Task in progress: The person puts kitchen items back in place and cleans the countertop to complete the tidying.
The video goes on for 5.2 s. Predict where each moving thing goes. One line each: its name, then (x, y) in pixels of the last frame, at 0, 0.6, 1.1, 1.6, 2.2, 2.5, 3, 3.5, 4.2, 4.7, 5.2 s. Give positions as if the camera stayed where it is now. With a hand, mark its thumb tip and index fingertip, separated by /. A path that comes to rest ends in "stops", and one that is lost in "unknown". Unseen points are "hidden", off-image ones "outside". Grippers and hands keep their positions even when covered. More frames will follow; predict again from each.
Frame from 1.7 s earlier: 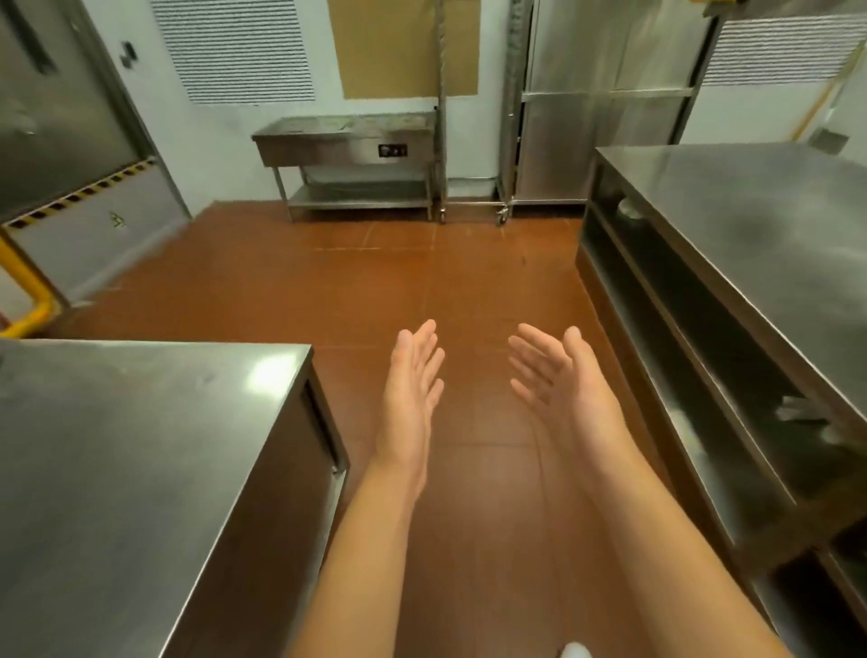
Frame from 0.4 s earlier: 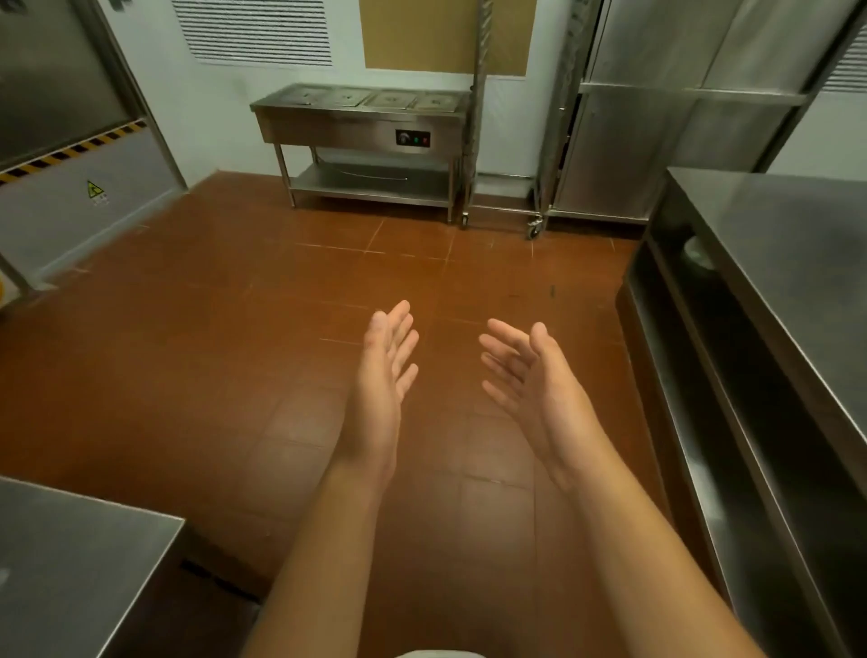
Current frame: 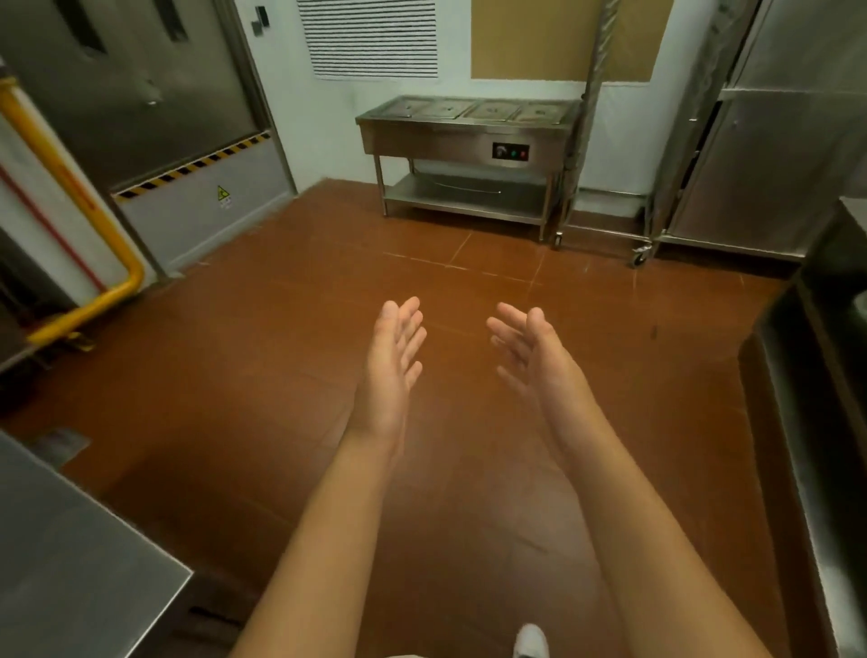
left hand: (390, 300)/(417, 292) (281, 257)/(298, 257) (253, 178)/(271, 184) (197, 165)/(209, 172) (99, 170)/(102, 182) (45, 177)/(53, 188) outside outside outside outside outside
right hand: (533, 306)/(497, 301) (389, 240)/(365, 252) (327, 170)/(317, 187) (264, 157)/(252, 171) (162, 159)/(148, 178) (120, 161)/(109, 179) (48, 151)/(40, 169) outside outside outside outside

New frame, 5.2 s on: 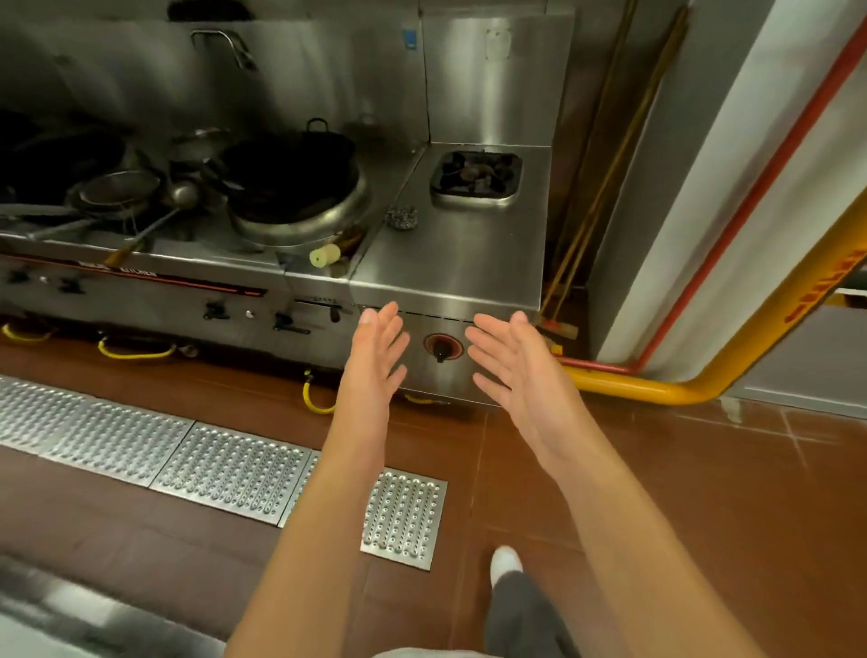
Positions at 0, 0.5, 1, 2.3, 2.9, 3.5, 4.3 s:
left hand: (366, 311)/(392, 301) (243, 223)/(250, 234) (123, 248)/(144, 253) outside outside outside outside
right hand: (509, 313)/(474, 310) (348, 203)/(315, 221) (228, 206)/(210, 233) outside outside outside outside

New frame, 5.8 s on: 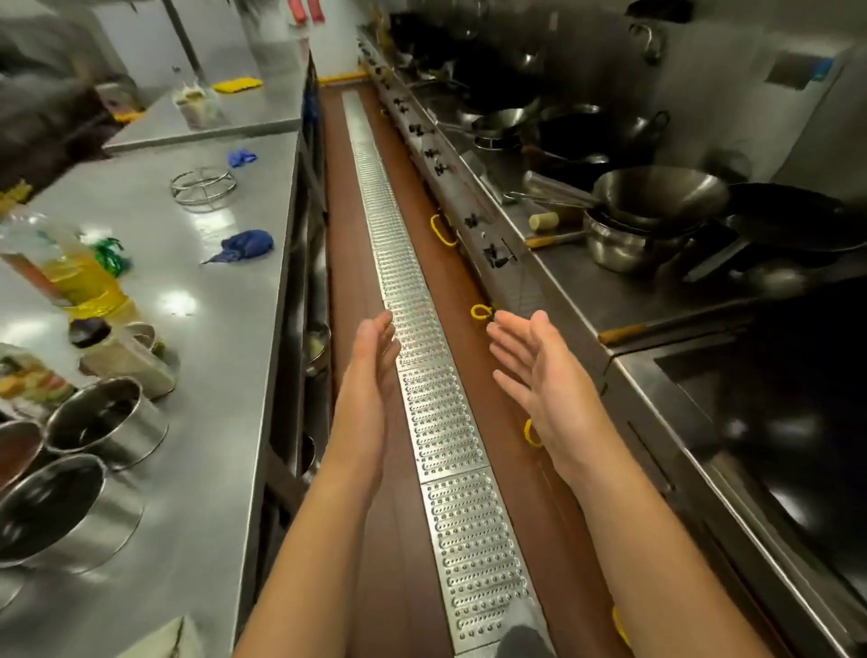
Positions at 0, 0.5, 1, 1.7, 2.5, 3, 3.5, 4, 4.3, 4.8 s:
left hand: (382, 309)/(402, 302) (348, 230)/(356, 229) (351, 188)/(358, 194) (332, 150)/(347, 153) (321, 92)/(324, 108) (314, 90)/(321, 101) (310, 74)/(318, 84) (319, 47)/(323, 55) (323, 42)/(327, 51) (327, 43)/(334, 52)
right hand: (533, 310)/(496, 307) (471, 205)/(437, 215) (437, 181)/(418, 193) (394, 146)/(384, 159) (365, 100)/(354, 111) (355, 88)/(349, 101) (351, 74)/(346, 84) (348, 53)/(341, 61) (351, 47)/(344, 55) (350, 40)/(349, 51)

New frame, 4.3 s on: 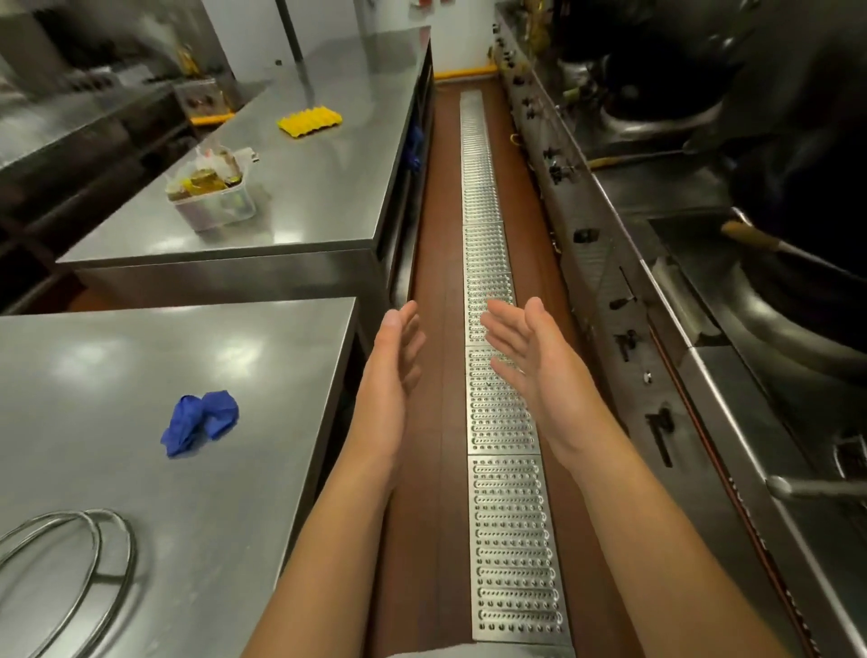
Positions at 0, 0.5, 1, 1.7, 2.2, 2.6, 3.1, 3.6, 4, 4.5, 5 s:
left hand: (400, 303)/(418, 290) (431, 184)/(452, 194) (425, 107)/(450, 115) (443, 37)/(457, 41) (484, 26)/(494, 34) (520, 34)/(536, 43) (455, 27)/(468, 34) (391, 35)/(395, 40) (395, 31)/(390, 42) (410, 43)/(410, 53) (402, 50)/(407, 55)
right hand: (529, 298)/(488, 297) (514, 183)/(500, 198) (512, 114)/(504, 128) (501, 34)/(487, 47) (538, 24)/(527, 37) (580, 44)/(572, 51) (500, 23)/(495, 35) (435, 21)/(422, 38) (431, 30)/(418, 48) (454, 46)/(443, 57) (442, 46)/(436, 56)

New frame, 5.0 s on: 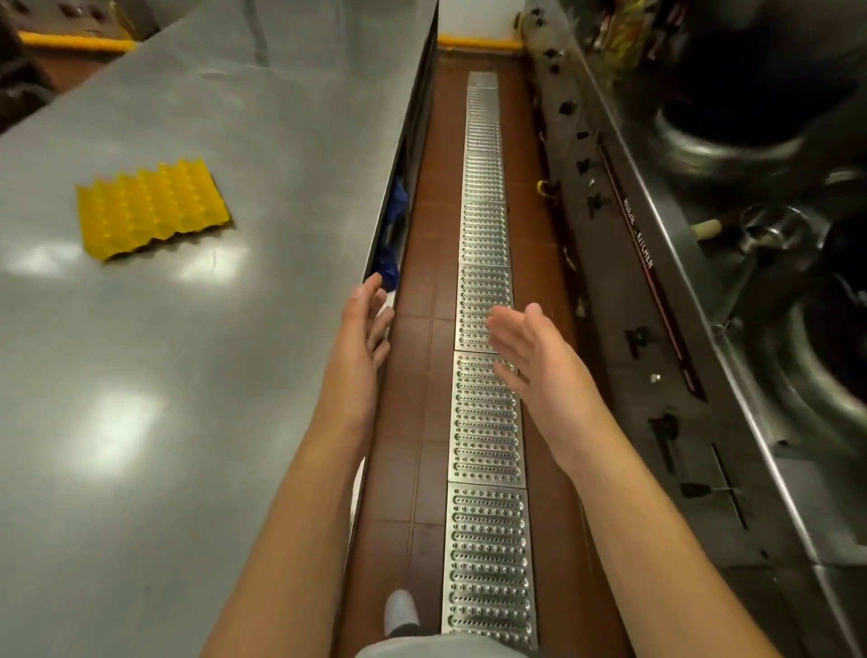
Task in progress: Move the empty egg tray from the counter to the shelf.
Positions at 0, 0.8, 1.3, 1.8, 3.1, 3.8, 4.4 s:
yellow egg tray: (153, 208) (153, 208) (153, 208) (153, 208) (153, 208) (163, 194) (182, 179)
left hand: (355, 287)/(377, 269) (388, 132)/(393, 140) (294, 93)/(299, 104) (252, 68)/(254, 81) (186, 173)/(193, 204) (193, 182)/(199, 190) (235, 159)/(234, 158)
right hand: (524, 302)/(489, 303) (474, 123)/(448, 140) (380, 80)/(361, 97) (317, 55)/(302, 71) (223, 136)/(223, 159) (240, 140)/(241, 160) (240, 125)/(241, 146)

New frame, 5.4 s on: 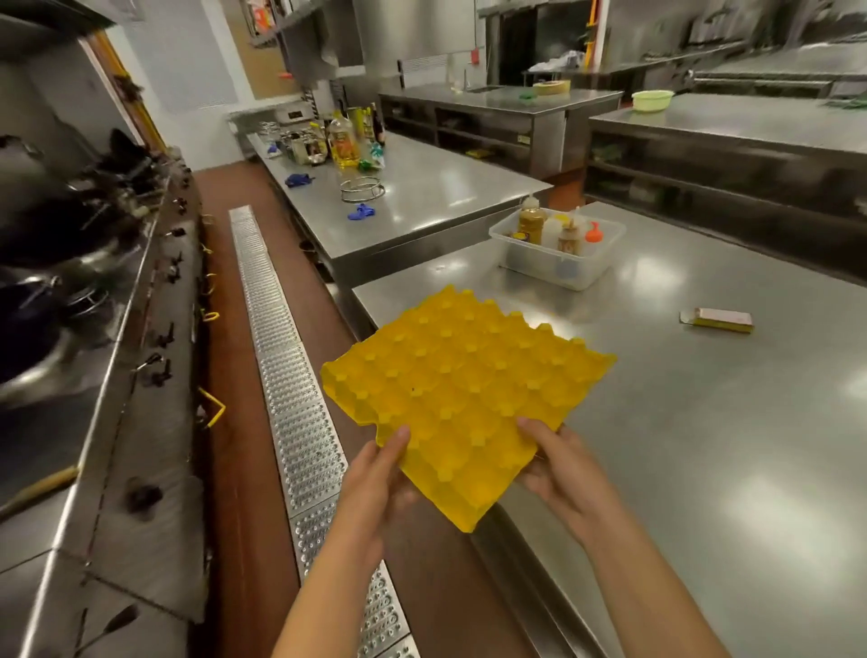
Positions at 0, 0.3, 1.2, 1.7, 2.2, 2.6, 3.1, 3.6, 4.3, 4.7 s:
yellow egg tray: (465, 393) (343, 379) (243, 296) (221, 259) (204, 230) (214, 221) (201, 178) (192, 172) (191, 161) (203, 144)
left hand: (409, 431)/(414, 421) (301, 419)/(309, 403) (230, 321)/(225, 319) (213, 290)/(209, 289) (189, 253)/(189, 254) (200, 237)/(200, 239) (193, 192)/(191, 196) (183, 185)/(183, 186) (181, 168)/(182, 171) (195, 151)/(195, 155)
right hand: (515, 417)/(511, 401) (388, 394)/(393, 391) (298, 302)/(296, 311) (270, 265)/(268, 271) (241, 240)/(241, 243) (247, 230)/(248, 234) (234, 191)/(231, 194) (219, 179)/(219, 182) (213, 163)/(216, 170) (225, 153)/(224, 156)

